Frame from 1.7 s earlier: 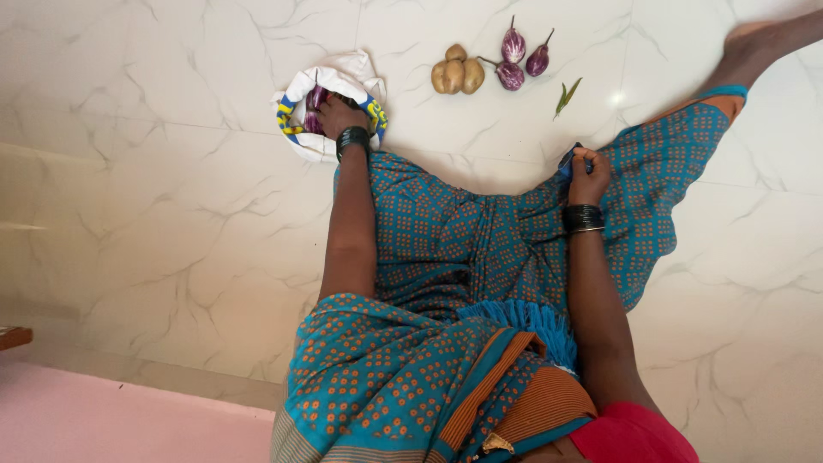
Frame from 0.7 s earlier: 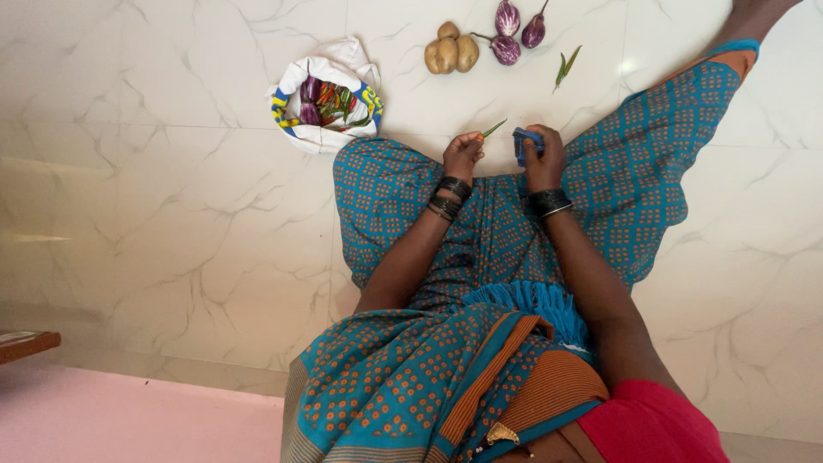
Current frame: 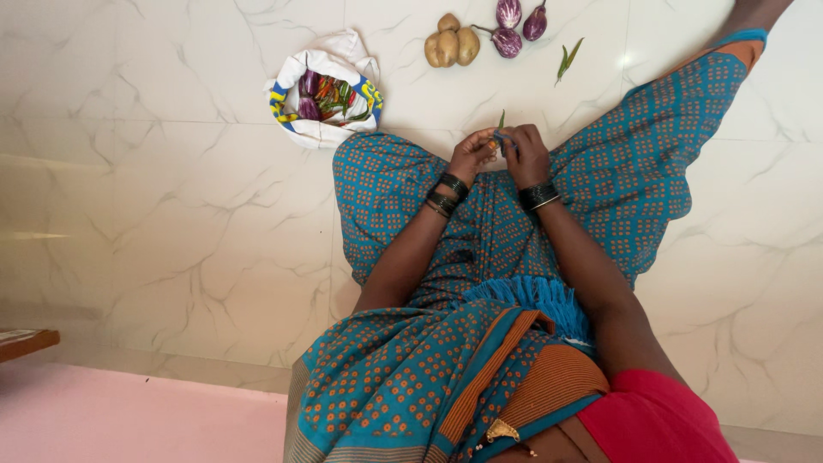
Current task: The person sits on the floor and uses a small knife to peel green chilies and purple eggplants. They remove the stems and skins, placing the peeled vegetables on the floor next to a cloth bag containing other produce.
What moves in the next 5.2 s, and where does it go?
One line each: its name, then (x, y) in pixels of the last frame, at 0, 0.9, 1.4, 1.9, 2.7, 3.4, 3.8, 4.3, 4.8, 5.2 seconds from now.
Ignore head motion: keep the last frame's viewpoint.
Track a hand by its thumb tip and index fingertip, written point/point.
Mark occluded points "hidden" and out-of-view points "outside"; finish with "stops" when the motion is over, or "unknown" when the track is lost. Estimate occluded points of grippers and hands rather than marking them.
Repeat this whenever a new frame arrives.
green chili: (500, 126) (502, 127) (505, 140) (509, 144) (499, 127) (499, 128) (503, 141) (502, 133) stops
small blue cloth: (504, 139) (502, 146) (519, 133) (526, 132) (500, 147) (497, 146) (511, 141) stops
right hand: (508, 140)/(504, 130) (503, 147)/(500, 135) (519, 131)/(519, 123) (528, 131)/(529, 120) (502, 145)/(498, 138) (501, 150)/(498, 139) (513, 139)/(512, 129) (506, 142)/(505, 133) (505, 146)/(505, 138) (511, 138)/(509, 129)

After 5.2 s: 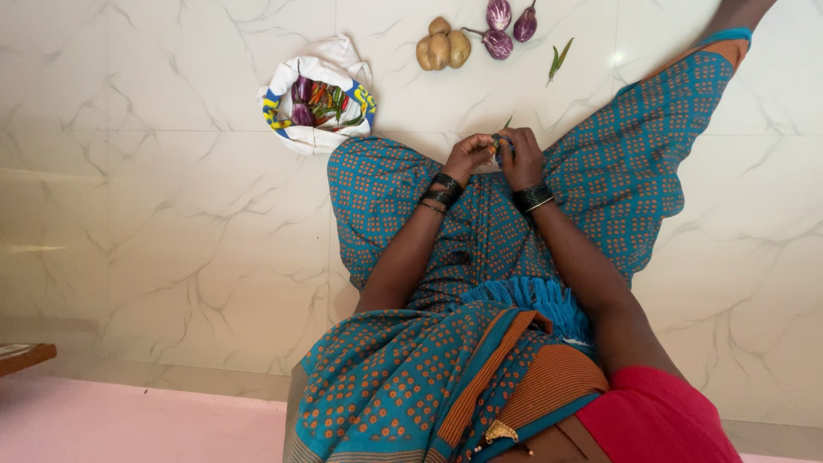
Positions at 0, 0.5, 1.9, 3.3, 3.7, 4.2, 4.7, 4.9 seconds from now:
small blue cloth: (502, 144) (491, 148) (518, 136) (510, 136) (508, 137) (515, 128) (516, 127) (507, 132)
right hand: (505, 140)/(503, 131) (495, 149)/(493, 141) (519, 140)/(524, 130) (514, 145)/(510, 127) (510, 136)/(513, 128) (516, 131)/(517, 119) (519, 132)/(517, 123) (509, 140)/(506, 126)

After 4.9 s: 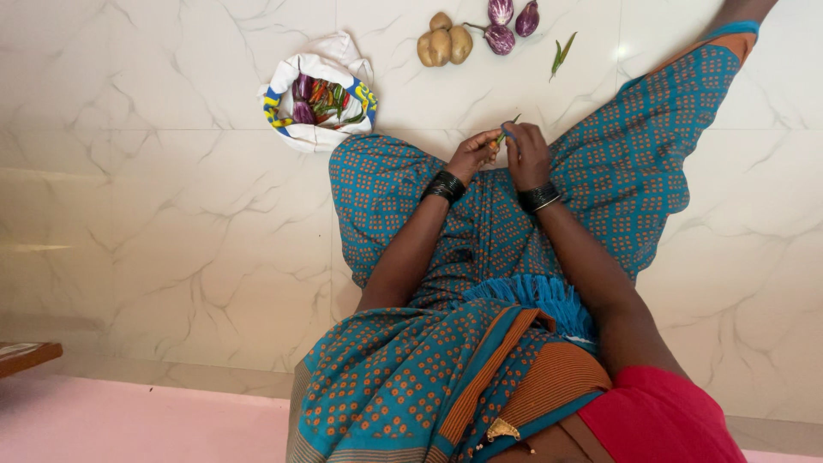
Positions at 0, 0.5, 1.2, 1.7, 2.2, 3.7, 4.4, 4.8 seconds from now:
small blue cloth: (509, 130) (517, 127) (496, 143) (500, 141) (496, 140) (499, 129) (510, 124) (500, 131)

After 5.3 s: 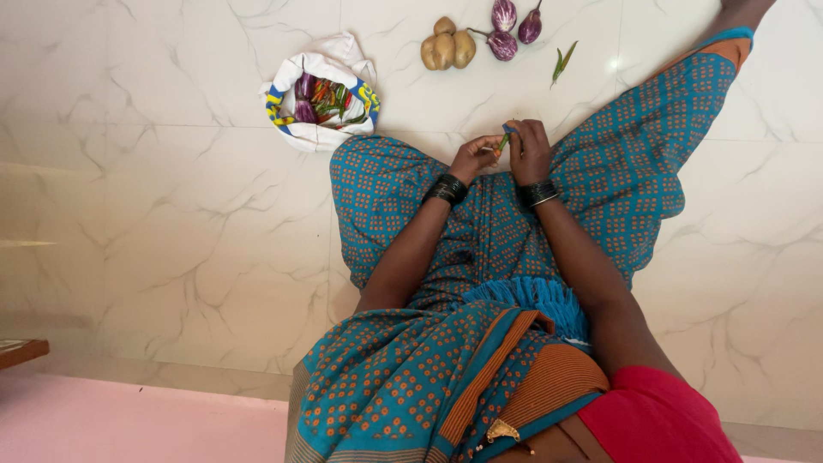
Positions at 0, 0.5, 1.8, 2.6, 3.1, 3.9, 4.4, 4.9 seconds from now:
green chili: (503, 141) (503, 139) (500, 130) (595, 57) (577, 63) stops
small blue cloth: (508, 130) (509, 130) (529, 136) (562, 112) (581, 98) (585, 128) (578, 130) (577, 128)
left hand: (501, 150)/(506, 135) (500, 149)/(506, 132) (496, 147)/(495, 121) (505, 144)/(505, 131) (496, 140)/(497, 129) (350, 96)/(339, 92) (356, 101)/(339, 91) (330, 84)/(324, 83)
right hand: (514, 132)/(512, 122) (516, 131)/(512, 119) (531, 127)/(529, 121) (586, 63)/(594, 71) (586, 77)/(585, 76) (590, 117)/(587, 118) (584, 121)/(581, 118) (580, 120)/(578, 117)

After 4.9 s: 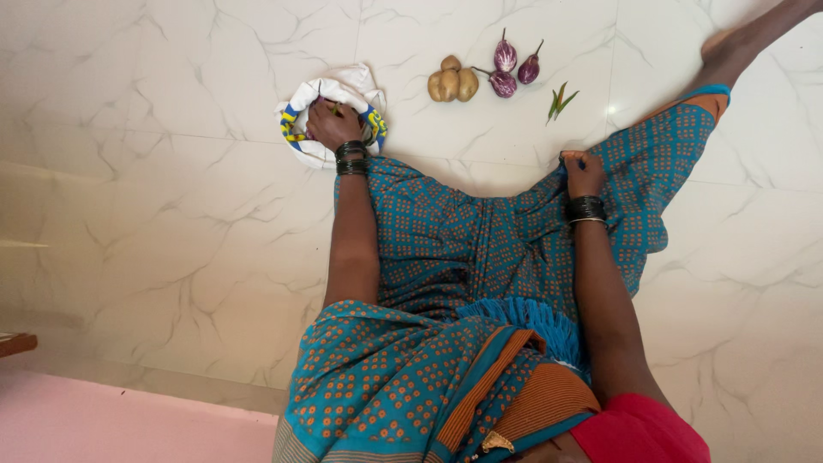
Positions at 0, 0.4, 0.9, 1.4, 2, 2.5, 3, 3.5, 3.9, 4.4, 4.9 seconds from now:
green chili: hidden (421, 138) (489, 163) (496, 177) (492, 168) (493, 175) (497, 177) (502, 177) (498, 169) stops
small blue cloth: (564, 161) (563, 162) (501, 172) (506, 169) (505, 170) (501, 172) (505, 168) (512, 165) (499, 174) (495, 178) (492, 176)
left hand: (338, 106)/(332, 105) (417, 141)/(418, 135) (487, 169)/(489, 163) (500, 179)/(504, 167) (495, 180)/(494, 158) (496, 182)/(498, 161) (494, 183)/(499, 163) (498, 186)/(503, 164) (493, 187)/(499, 157) stops
right hand: (567, 153)/(566, 151) (564, 158)/(564, 150) (505, 176)/(502, 167) (513, 171)/(509, 160) (506, 174)/(504, 164) (503, 173)/(501, 164) (509, 170)/(505, 160) (515, 169)/(513, 158) (508, 176)/(505, 165) (501, 183)/(498, 174) (501, 184)/(497, 175)

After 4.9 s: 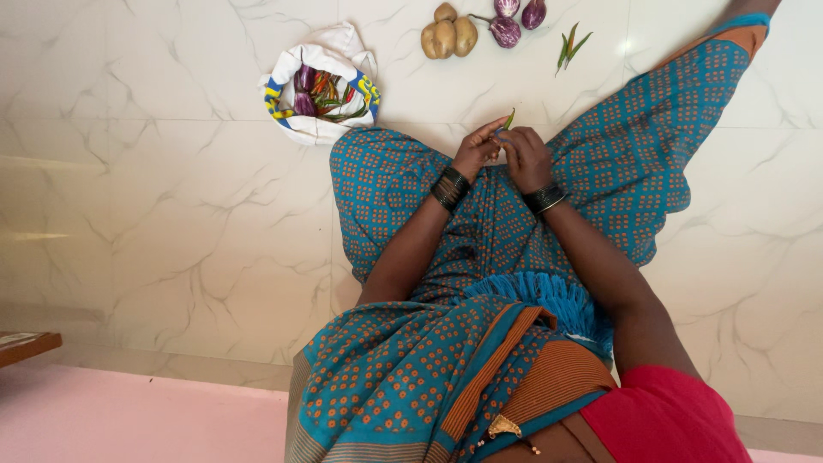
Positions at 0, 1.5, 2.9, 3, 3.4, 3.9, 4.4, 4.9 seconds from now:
small blue cloth: (499, 135) (519, 128) (511, 127) (521, 123) (512, 132) stops
right hand: (510, 143)/(505, 134) (523, 131)/(519, 121) (515, 133)/(511, 122) (525, 125)/(521, 113) (519, 133)/(512, 121) stops

